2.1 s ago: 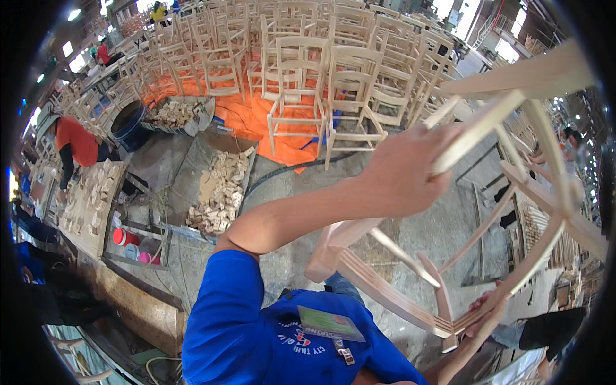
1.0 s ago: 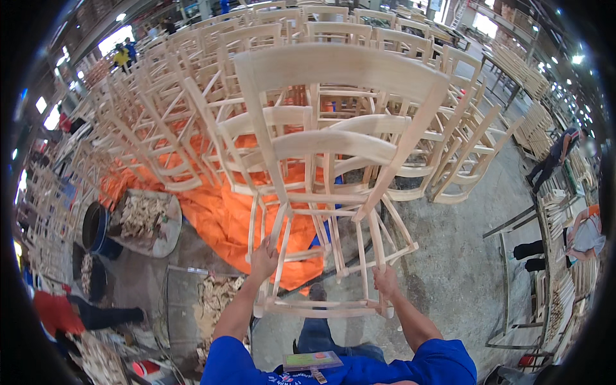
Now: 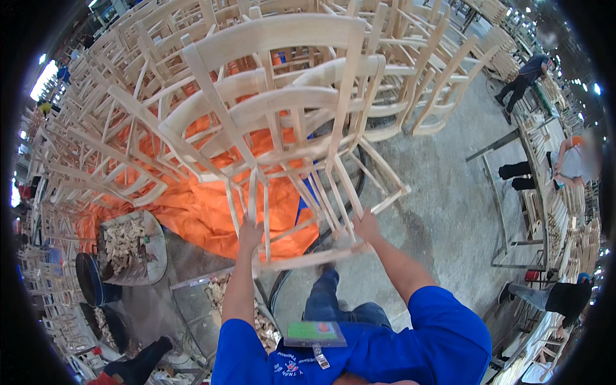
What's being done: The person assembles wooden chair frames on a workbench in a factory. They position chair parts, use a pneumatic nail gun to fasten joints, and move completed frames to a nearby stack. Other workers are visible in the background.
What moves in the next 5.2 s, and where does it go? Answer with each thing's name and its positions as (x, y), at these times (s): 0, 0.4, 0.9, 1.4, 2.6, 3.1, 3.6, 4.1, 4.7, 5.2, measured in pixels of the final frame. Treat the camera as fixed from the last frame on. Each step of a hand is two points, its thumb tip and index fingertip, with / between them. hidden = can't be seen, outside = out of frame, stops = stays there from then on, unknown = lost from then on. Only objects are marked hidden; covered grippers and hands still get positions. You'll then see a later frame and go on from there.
wooden chair frame: (289, 164) (427, 378) (389, 336) (365, 233) (419, 234) (489, 372) hidden hidden hidden hidden
left hand: (261, 220)/(248, 209) (323, 281)/(317, 269) (310, 273)/(299, 255) (318, 262)/(307, 256) (307, 261)/(292, 243) (412, 291)/(411, 282) (431, 360)/(429, 352) (473, 340)/(468, 334) (487, 344)/(483, 338) (496, 348)/(494, 346)
right hand: (351, 216)/(365, 205) (399, 323)/(400, 319) (386, 367)/(381, 367) (408, 318)/(404, 319) (379, 291)/(377, 290) outside/(473, 382) unknown

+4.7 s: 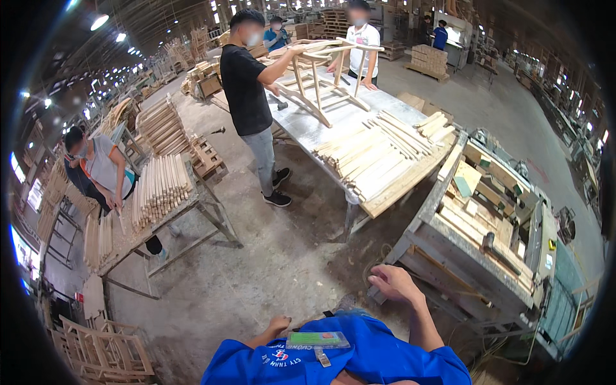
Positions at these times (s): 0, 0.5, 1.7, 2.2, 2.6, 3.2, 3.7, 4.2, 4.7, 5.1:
wooden chair frame: (322, 75) (322, 75) (322, 75) (390, 76) (422, 86) (518, 195) (542, 191) (532, 183) (513, 206) (498, 216)
left hand: (295, 315)/(289, 319) (313, 269)/(309, 276) (293, 136)/(300, 137) (334, 72)/(329, 82) (359, 69)/(352, 73) (508, 98)/(505, 109) (538, 149)/(532, 164) (519, 156)/(517, 166) (517, 177)/(513, 179) (505, 186)/(503, 187)
right hand: (373, 280)/(376, 273) (386, 229)/(386, 222) (446, 18)/(447, 35) (431, 79)/(436, 87) (476, 103)/(477, 106) (597, 204)/(597, 209) (594, 220)/(593, 221) (570, 201)/(571, 200) (557, 205)/(558, 206) (542, 214)/(542, 215)

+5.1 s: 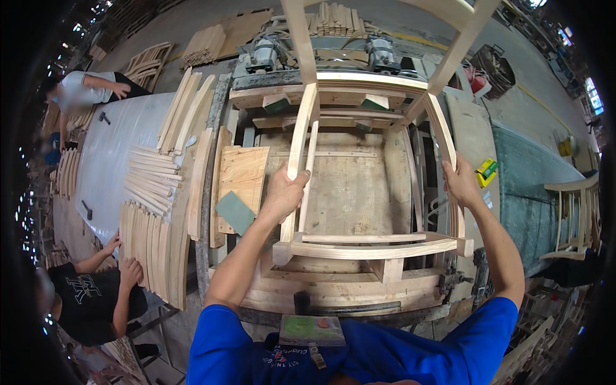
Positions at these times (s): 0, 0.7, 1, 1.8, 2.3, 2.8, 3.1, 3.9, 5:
wooden chair frame: (366, 144) (342, 161) (334, 169) (328, 175) (329, 180) (327, 185) (327, 182) (327, 175) (330, 170)
left hand: (309, 174)/(307, 170) (287, 182)/(285, 178) (278, 175)/(266, 155) (268, 186)/(257, 161) (268, 186)/(256, 162) (267, 186)/(254, 162) (266, 187)/(253, 163) (271, 170)/(255, 145) (271, 167)/(255, 142)
right hand: (444, 163)/(444, 160) (400, 174)/(402, 172) (392, 191)/(398, 181) (387, 191)/(391, 184) (397, 192)/(385, 205) (395, 194)/(383, 207) (398, 196)/(391, 200) (397, 194)/(382, 206) (384, 197)/(387, 198)

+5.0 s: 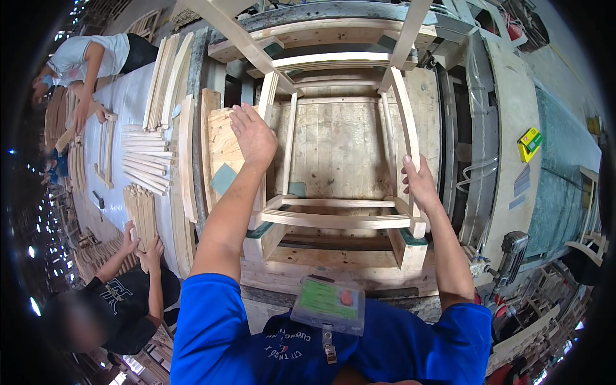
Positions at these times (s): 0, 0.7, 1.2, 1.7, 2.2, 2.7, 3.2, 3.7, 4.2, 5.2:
black rubber mallet: (315, 291) (315, 291) (315, 291) (315, 291) (315, 291) (316, 308) hidden (462, 369) (338, 293) (327, 277)
pneumatic nail gun: (510, 256) (510, 256) (510, 256) (510, 256) (510, 256) (510, 256) (510, 256) (510, 256) (510, 256) (540, 237)
right hand: (407, 161)/(410, 160) (487, 265)/(494, 277) (487, 263)/(495, 275) (487, 267)/(494, 274) (480, 265)/(494, 258) (366, 297)/(360, 286) unknown

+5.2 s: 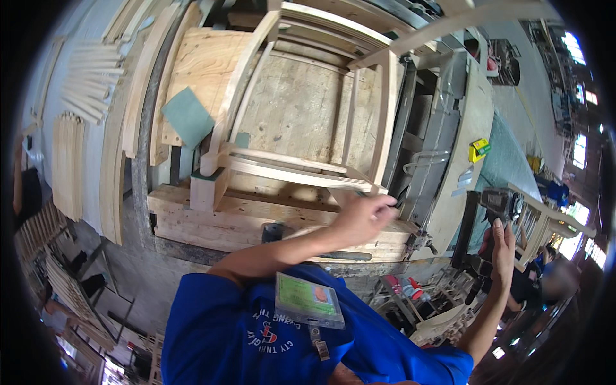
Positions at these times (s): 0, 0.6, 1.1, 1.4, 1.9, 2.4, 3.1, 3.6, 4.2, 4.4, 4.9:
pneumatic nail gun: (489, 221) (396, 158) (379, 166) (379, 166) (383, 165) (386, 167) (382, 150) (375, 72) (377, 66) (379, 68) (360, 58)
left hand: (392, 210)/(392, 198) (406, 178)/(416, 193) (395, 178)/(413, 191) (396, 178)/(417, 193) (394, 175)/(417, 193) (398, 177)/(421, 198) (367, 157)/(385, 173) (332, 55)/(340, 64) (338, 48)/(344, 57) (341, 51)/(349, 58) (317, 57)/(335, 65)
right hand: (496, 219)/(490, 227) (395, 139)/(387, 158) (366, 144)/(370, 162) (367, 142)/(369, 163) (372, 142)/(374, 161) (376, 142)/(377, 163) (367, 141)/(379, 152) (356, 89)/(365, 70) (359, 79)/(367, 69) (364, 83)/(373, 68) (358, 81)/(341, 59)

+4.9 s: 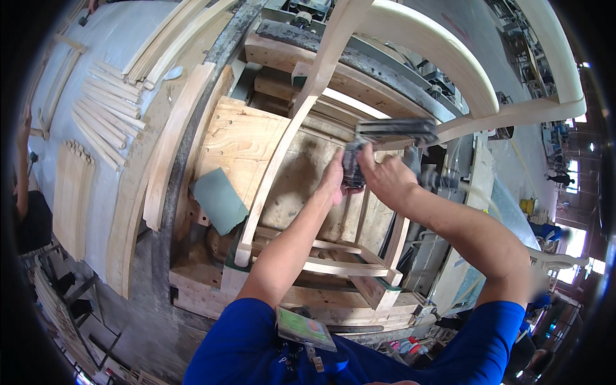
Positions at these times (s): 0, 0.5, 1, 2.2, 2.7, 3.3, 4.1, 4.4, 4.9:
pneumatic nail gun: (383, 149) (350, 114) (351, 114) (298, 247) (324, 184) (299, 156) (347, 172) (347, 172) (312, 184)
left hand: (343, 147)/(359, 156) (317, 135)/(330, 130) (316, 134)/(332, 127) (288, 260)/(294, 265) (313, 158)/(300, 148) (297, 122)/(283, 116) (295, 122)/(282, 115) (297, 122)/(284, 116) (304, 120)/(290, 114)
right hand: (383, 177)/(368, 153) (354, 149)/(333, 134) (356, 149)/(339, 132) (316, 221)/(298, 226) (323, 170)/(320, 186) (298, 145)/(293, 155) (355, 160)/(340, 166) (355, 161)/(339, 165) (320, 174)/(329, 174)

